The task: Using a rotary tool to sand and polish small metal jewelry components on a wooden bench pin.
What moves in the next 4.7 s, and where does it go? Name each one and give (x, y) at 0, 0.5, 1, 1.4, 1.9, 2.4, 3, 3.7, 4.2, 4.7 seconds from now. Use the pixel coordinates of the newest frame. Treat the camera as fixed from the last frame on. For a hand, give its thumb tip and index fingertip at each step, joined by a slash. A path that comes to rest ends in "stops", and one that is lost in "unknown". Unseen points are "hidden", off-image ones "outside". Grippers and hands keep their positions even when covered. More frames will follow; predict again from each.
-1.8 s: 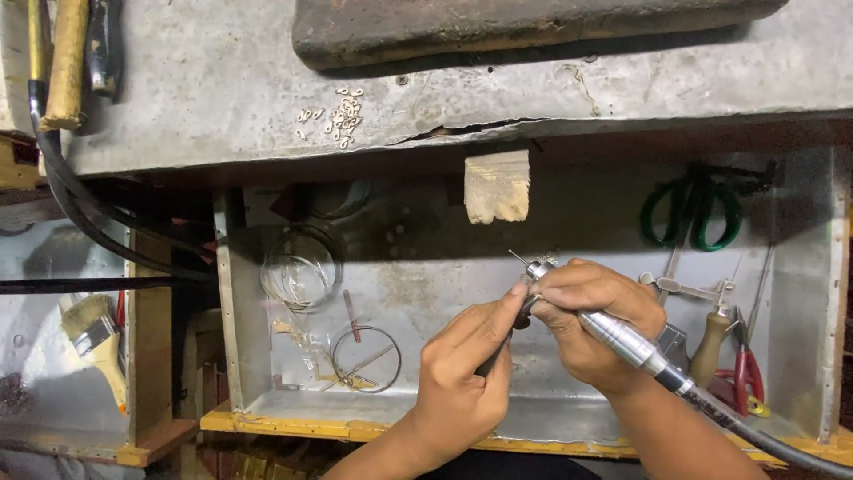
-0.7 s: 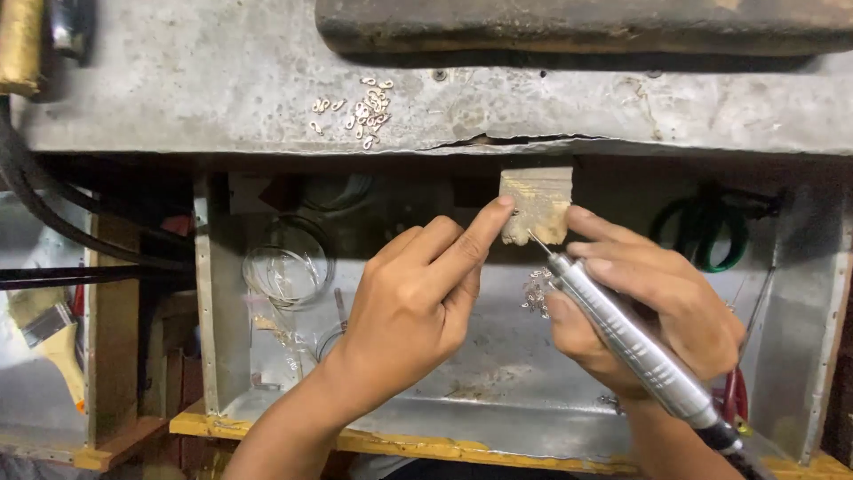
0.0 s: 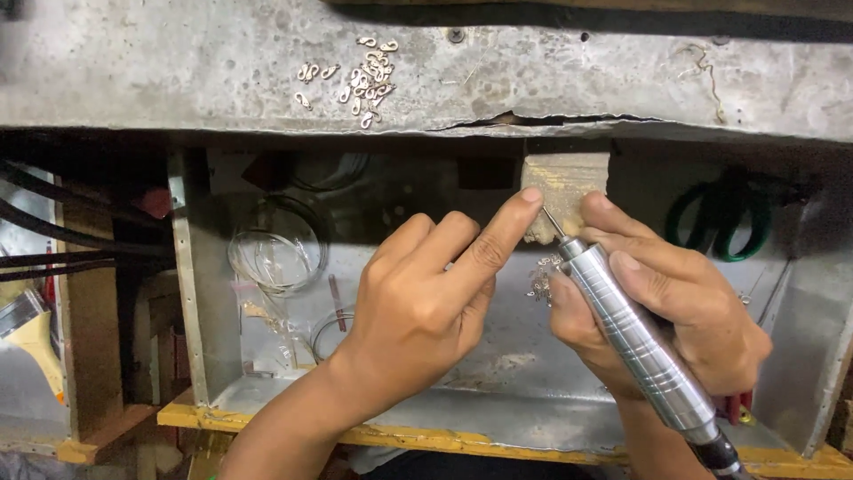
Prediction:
silver rotary tool handpiece: (634, 339) (642, 342) (640, 341) (656, 345) (669, 362) (761, 400) (796, 349) (666, 407) (641, 405) (684, 394)
dark metal tweezers: hidden hidden hidden hidden (337, 215) (362, 226) (585, 223) (470, 275) (479, 295) (539, 397)
small silver clasp: hidden hidden hidden hidden hidden hidden hidden hidden (540, 347) (590, 323)
left hand: (473, 243)/(529, 198) (479, 241)/(533, 197) (479, 241)/(533, 197) (470, 241)/(535, 194) (357, 207)/(358, 93) (445, 288)/(427, 285) (561, 268)/(555, 275) (509, 321)/(515, 332) (535, 340)/(527, 349) (549, 392)/(575, 319)
right hand: (557, 288)/(625, 267) (550, 277)/(620, 269) (557, 291)/(619, 264) (559, 275)/(632, 272) (575, 309)/(631, 293) (668, 342)/(713, 321) (716, 294)/(769, 280) (558, 353)/(557, 342) (546, 359)/(547, 345) (587, 331)/(614, 336)

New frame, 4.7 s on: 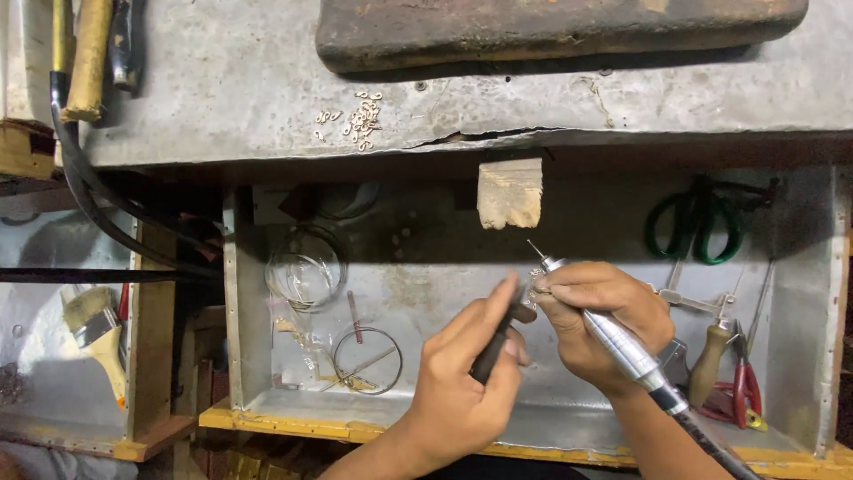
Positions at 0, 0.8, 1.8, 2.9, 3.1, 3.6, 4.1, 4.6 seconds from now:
silver rotary tool handpiece: (616, 340) (614, 341) (590, 303) (579, 311) (578, 311) (566, 296) (571, 298) (573, 301)
small silver clasp: (538, 289) (540, 291) (495, 202) stops
left hand: (507, 344)/(516, 277) (501, 332)/(532, 288) (457, 236)/(484, 192) (458, 233)/(479, 200) stops
right hand: (537, 296)/(558, 298) (539, 297)/(555, 299) (518, 262)/(562, 242) (562, 284)/(554, 242) (553, 294)/(557, 242) (505, 263)/(544, 242) (511, 267)/(543, 243) (528, 296)/(538, 247)

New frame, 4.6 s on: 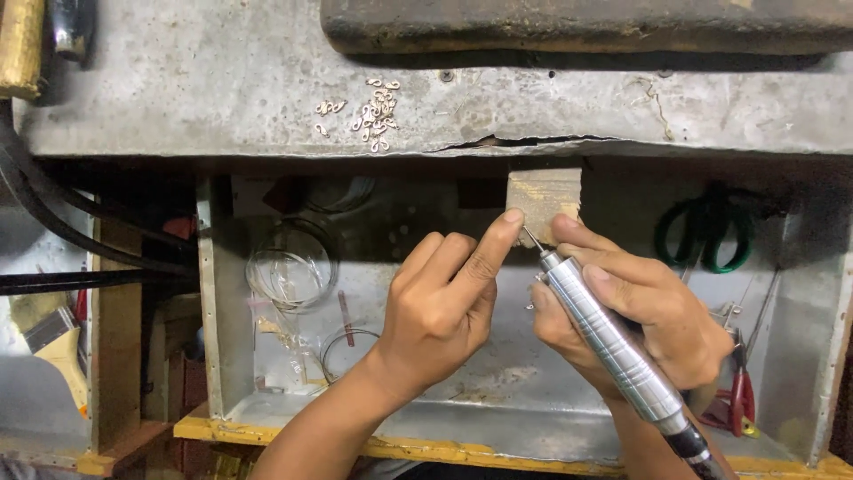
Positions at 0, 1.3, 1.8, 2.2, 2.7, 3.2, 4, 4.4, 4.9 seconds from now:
silver rotary tool handpiece: (613, 339) (638, 363) (727, 362) (734, 342) (700, 343) (598, 380) (639, 353) stops
dark metal tweezers: hidden (283, 275) (494, 264) (500, 250) (535, 272) (472, 289) (484, 313) (536, 316) (540, 314)
small silver clasp: hidden hidden hidden hidden hidden (518, 336) (561, 296) (552, 303) (552, 303)
left hand: (479, 254)/(512, 217) (313, 255)/(250, 159) (516, 300)/(511, 297) (512, 276)/(514, 265) (520, 292)/(514, 309) (513, 332)/(518, 320) (490, 321)/(489, 253) (509, 321)/(535, 301) (507, 324)/(538, 302)
right hand: (553, 322)/(581, 280) (556, 316)/(607, 303) (675, 311)/(720, 303) (667, 288)/(715, 278) (627, 297)/(671, 286) (513, 349)/(517, 336) (575, 292)/(574, 301) (570, 301)/(567, 302) (563, 300)/(564, 301)

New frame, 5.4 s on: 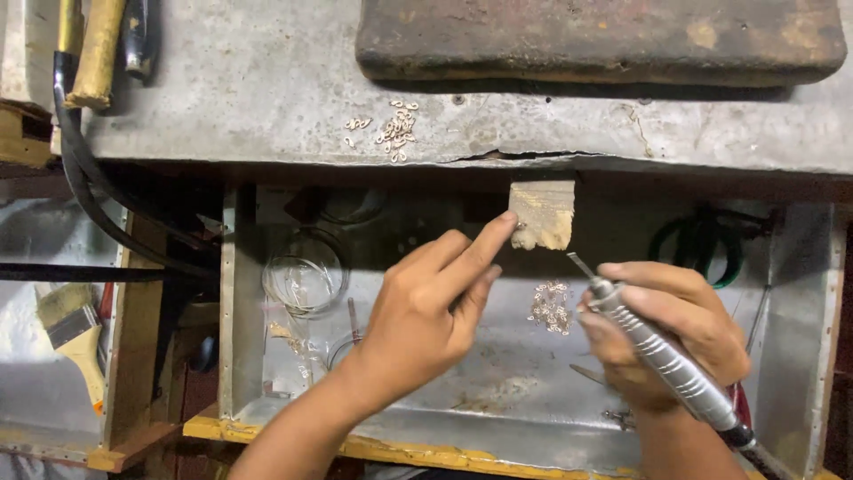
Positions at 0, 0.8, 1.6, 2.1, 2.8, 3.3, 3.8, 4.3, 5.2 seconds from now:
silver rotary tool handpiece: (662, 355) (613, 319) (612, 321) (610, 321) (608, 320) (615, 321) (609, 322) (613, 322) (626, 326)
small silver clasp: (518, 224) (530, 221) (532, 222) (532, 223) (535, 224) (534, 221) (534, 226) (536, 225) hidden
left hand: (488, 268)/(508, 219) (469, 264)/(518, 211) (463, 269)/(522, 210) (463, 266)/(523, 213) (463, 267)/(523, 211) (460, 265)/(523, 211) (445, 284)/(522, 213) (450, 280)/(525, 212) (317, 191)/(344, 96)
right hand: (573, 316)/(626, 293) (535, 268)/(586, 260) (535, 261)/(581, 258) (539, 262)/(582, 258) (539, 260)/(580, 256) (542, 262)/(585, 255) (539, 262)/(583, 258) (538, 263)/(586, 264) (545, 268)/(593, 274)

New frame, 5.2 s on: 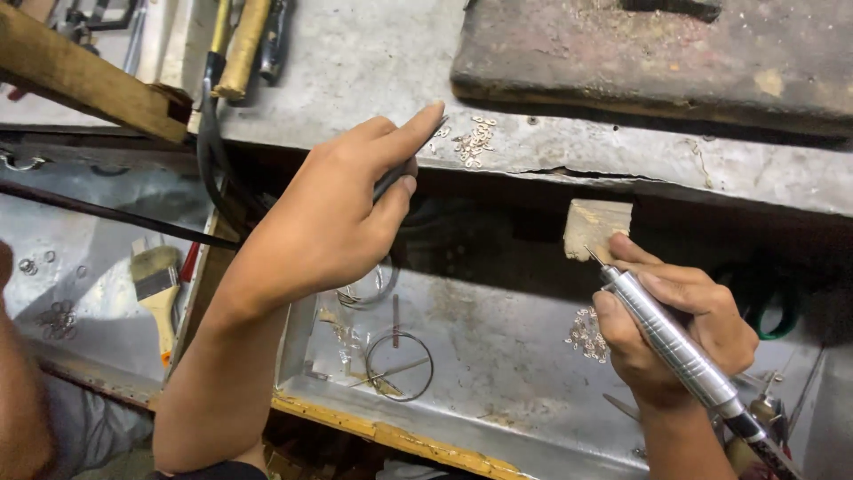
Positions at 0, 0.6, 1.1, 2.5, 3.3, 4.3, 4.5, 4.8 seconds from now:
silver rotary tool handpiece: (669, 339) (756, 364) (716, 363) (680, 397) (703, 377) (647, 372) stops
dark metal tweezers: (397, 173) (558, 298) (575, 316) (557, 379) hidden hidden hidden hidden
small silver clasp: hidden hidden hidden (606, 334) (575, 238) stops
left hand: (405, 179)/(439, 104) (550, 325)/(546, 329) (554, 337)/(552, 342) (560, 368)/(602, 329) (538, 266)/(570, 228) (520, 258)/(564, 230) stops
right hand: (594, 277)/(642, 286) (693, 313)/(728, 312) (650, 310)/(680, 312) (607, 339)/(618, 343) (612, 313)/(671, 315) (635, 312)/(597, 293) (637, 320)/(601, 296) (639, 310)/(594, 297)

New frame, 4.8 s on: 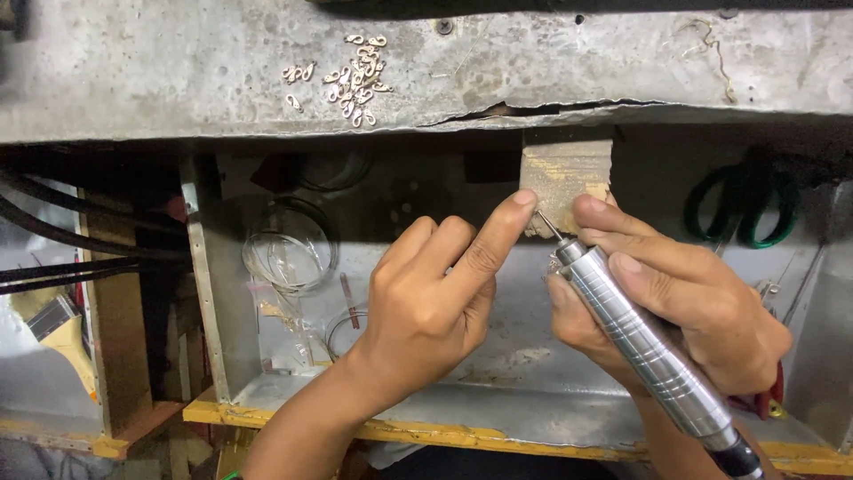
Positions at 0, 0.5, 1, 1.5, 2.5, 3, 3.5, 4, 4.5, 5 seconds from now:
silver rotary tool handpiece: (642, 340) (645, 341) (644, 342) (644, 343) (687, 349) (701, 366) (704, 369) outside outside (821, 346)
dark metal tweezers: hidden hidden hidden hidden (373, 247) (154, 46) outside (306, 235) (583, 216) (595, 215)
pile of small silver clasps: (357, 80) (357, 80) (357, 80) (357, 80) (357, 80) (355, 82) (344, 65) stops
left hand: (469, 245)/(521, 200) (471, 243)/(525, 198) (473, 246)/(525, 201) (472, 245)/(522, 200) (391, 221)/(395, 126) (378, 139)/outside (260, 79)/(235, 67) (382, 279)/(411, 313) (572, 260)/(582, 257) (571, 252)/(580, 250)
right hand: (628, 269)/(571, 256) (625, 262)/(564, 268) (619, 297)/(615, 261) (601, 305)/(609, 261) (566, 289)/(645, 279) (583, 286)/(647, 293) (587, 299)/(652, 307) (749, 332)/(810, 306) (758, 286)/(818, 271) (720, 287)/(783, 275)

